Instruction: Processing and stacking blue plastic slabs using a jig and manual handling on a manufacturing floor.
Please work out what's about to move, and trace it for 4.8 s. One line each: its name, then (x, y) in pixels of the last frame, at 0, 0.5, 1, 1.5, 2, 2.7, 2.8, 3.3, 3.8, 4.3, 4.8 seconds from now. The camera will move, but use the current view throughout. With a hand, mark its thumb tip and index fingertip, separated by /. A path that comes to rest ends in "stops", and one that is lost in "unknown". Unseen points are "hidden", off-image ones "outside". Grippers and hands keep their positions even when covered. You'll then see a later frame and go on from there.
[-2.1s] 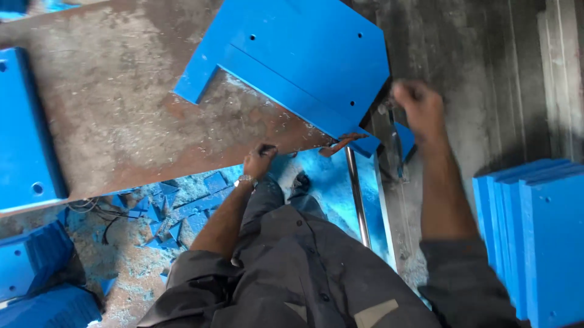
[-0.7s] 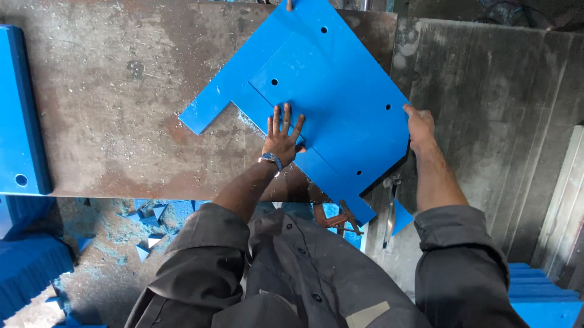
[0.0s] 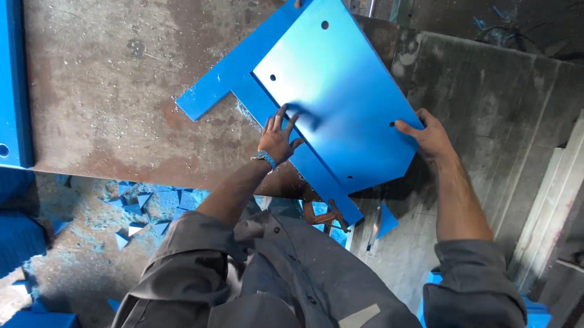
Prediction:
blue slab with cut corner: (336, 98) (292, 118) (95, 113) (35, 104) outside outside stops
triangular blue offcut: (386, 220) (386, 220) (386, 220) (386, 220) (386, 220) (386, 220) (386, 220) (386, 220) (383, 238) hidden hidden
blue T-shaped jig with clamps: (265, 111) (265, 111) (265, 111) (265, 111) (265, 111) (265, 111) (265, 111) (265, 111) (265, 111) (276, 121) (278, 119)
rusty metal sliding table: (137, 91) (137, 91) (137, 91) (137, 91) (137, 91) (137, 91) (137, 91) (137, 91) (137, 91) (149, 95) (152, 98)
left hand: (304, 143)/(297, 113) (312, 107)/(285, 104) (78, 147)/(82, 123) outside outside (102, 154)/(110, 152) (130, 165)/(137, 162) (236, 180)/(237, 174) (261, 192)/(261, 180) (260, 202)/(261, 173) (260, 216)/(262, 181)
right hand: (397, 124)/(407, 119) (338, 173)/(330, 132) (126, 123)/(120, 67) (76, 97)/(97, 92) outside/(27, 78) (128, 188)/(143, 180) (146, 196)/(159, 187) (398, 236)/(399, 232) (385, 237)/(398, 242) (254, 254)/(260, 240) (312, 301)/(316, 297)

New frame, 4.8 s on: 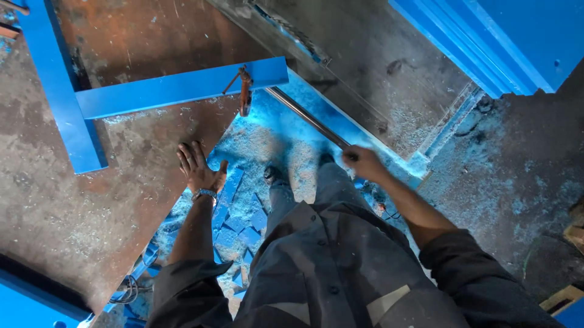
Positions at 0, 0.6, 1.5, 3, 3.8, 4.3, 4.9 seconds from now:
rectangular blue slab with four holes: (534, 32) (534, 32) outside (210, 17) (202, 16) (201, 20) (180, 25)
blue T-shaped jig with clamps: (146, 94) (137, 105) (156, 121) (156, 121) (178, 116) (178, 118) (172, 119)
rusty metal sliding table: (78, 196) (89, 197) (76, 205) (76, 205) (59, 202) (61, 203) (53, 205)
left hand: (227, 161)/(193, 141) (222, 169)/(186, 147) (241, 73)/(235, 71) (131, 72)/(130, 76) (79, 95)/(62, 105) (82, 100)/(63, 105) (97, 94)/(63, 103)
right hand: (342, 160)/(343, 155) (492, 36)/(519, 43) outside/(443, 1) (285, 15)/(297, 19) (245, 1)/(261, 11) (244, 9)/(267, 19) (231, 15)/(244, 27)

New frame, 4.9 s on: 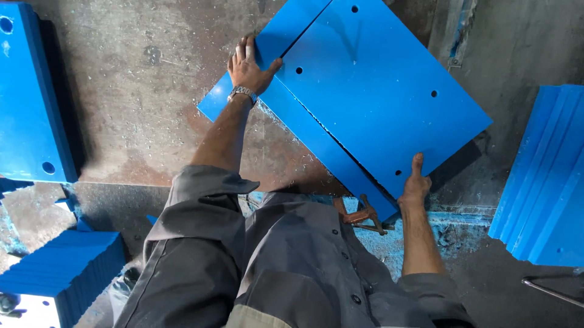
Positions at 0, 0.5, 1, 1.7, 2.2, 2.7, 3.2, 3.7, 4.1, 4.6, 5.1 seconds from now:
rectangular blue slab with four holes: (381, 91) (371, 92) (365, 91) (362, 97) (354, 90) (351, 92) (347, 81) (339, 73) (339, 73) hidden hidden
rusty metal sliding table: (155, 91) (155, 92) (154, 90) (150, 96) (152, 88) (147, 76) (139, 62) (158, 44) (158, 44) (158, 44) hidden
left hand: (280, 63)/(251, 34) (294, 68)/(246, 31) (295, 68)/(247, 31) (291, 68)/(248, 27) (294, 69)/(248, 27) (290, 68)/(245, 25) (289, 68)/(247, 22) (303, 90)/(286, 47) outside outside (286, 301)/(295, 294)
right hand: (419, 155)/(411, 155) (408, 154)/(409, 181) (395, 158)/(399, 178) (387, 170)/(394, 182) (388, 166)/(394, 177) (391, 164)/(393, 166) (388, 163)/(391, 176) (405, 242)/(401, 245) (307, 263)/(307, 267) (271, 290)/(270, 291) (291, 274)/(292, 278)

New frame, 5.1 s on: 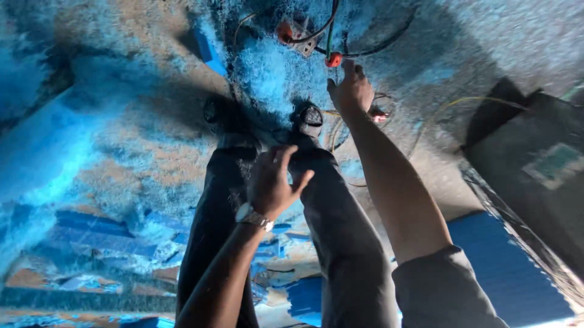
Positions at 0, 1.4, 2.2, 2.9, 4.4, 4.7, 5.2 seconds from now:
red power plug: (334, 60) (320, 50) (319, 51) (318, 51) (273, 56) stops
left hand: (317, 177)/(299, 149) (338, 148)/(328, 131) (338, 146)/(327, 128) (340, 149)/(329, 132) (302, 149)/(292, 134) (239, 277)/(226, 259) outside
right hand: (328, 80)/(344, 67) (318, 56)/(330, 44) (316, 60)/(329, 51) (316, 60)/(327, 53) (300, 99)/(318, 79) (304, 205)/(317, 182) outside

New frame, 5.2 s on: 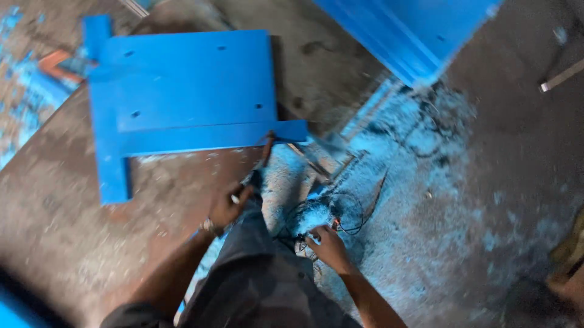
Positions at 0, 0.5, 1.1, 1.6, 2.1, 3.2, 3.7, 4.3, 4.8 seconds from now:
rectangular blue slab with four holes: (193, 80) (193, 80) (201, 72) (193, 76) (191, 74) (186, 69) (184, 68) (180, 65) (177, 63)
blue T-shaped jig with clamps: (173, 139) (173, 139) (179, 136) (175, 139) (173, 139) (167, 135) (165, 133) (162, 130) (158, 128)
rusty metal sliding table: (87, 223) (87, 223) (67, 204) (60, 207) (55, 206) (51, 204) (50, 202) stops
left hand: (249, 189)/(249, 192) (102, 108)/(75, 104) (112, 91)/(65, 80) (112, 95)/(66, 83) stops
right hand: (308, 239)/(312, 233) (196, 153)/(197, 136) (216, 124)/(218, 86) (214, 130)/(216, 81) (215, 128)/(219, 82) (219, 123)/(217, 79) (217, 128)/(219, 81) (215, 130)/(218, 80) (212, 129)/(217, 80)

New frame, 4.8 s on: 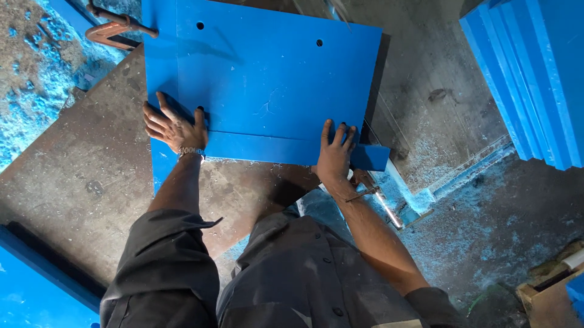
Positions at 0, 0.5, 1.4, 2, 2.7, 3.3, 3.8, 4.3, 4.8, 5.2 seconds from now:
rectangular blue slab with four holes: (274, 73) (275, 74) (273, 70) (283, 88) (283, 88) hidden hidden hidden hidden hidden
red power plug: hidden hidden hidden hidden (390, 257) (390, 257) (378, 253) (376, 250) (368, 255) (365, 248)
rusty metal sliding table: (108, 193) (105, 191) (105, 181) (121, 190) (121, 190) hidden hidden hidden hidden hidden
left hand: (200, 111)/(154, 93) (199, 109)/(153, 92) (199, 103)/(153, 89) (274, 196)/(251, 176) (341, 235)/(341, 225) (383, 270)/(379, 265) (378, 243)/(382, 243) (379, 240)/(381, 242) (375, 251)/(380, 249) (354, 257)/(355, 253)
right hand: (308, 169)/(330, 121) (308, 168)/(330, 120) (320, 150)/(332, 117) (296, 202)/(298, 182) (375, 302)/(374, 302) (372, 281)/(371, 284) (371, 249)/(379, 253) (374, 249)/(378, 253) (370, 258)/(376, 258) (345, 257)/(347, 261)

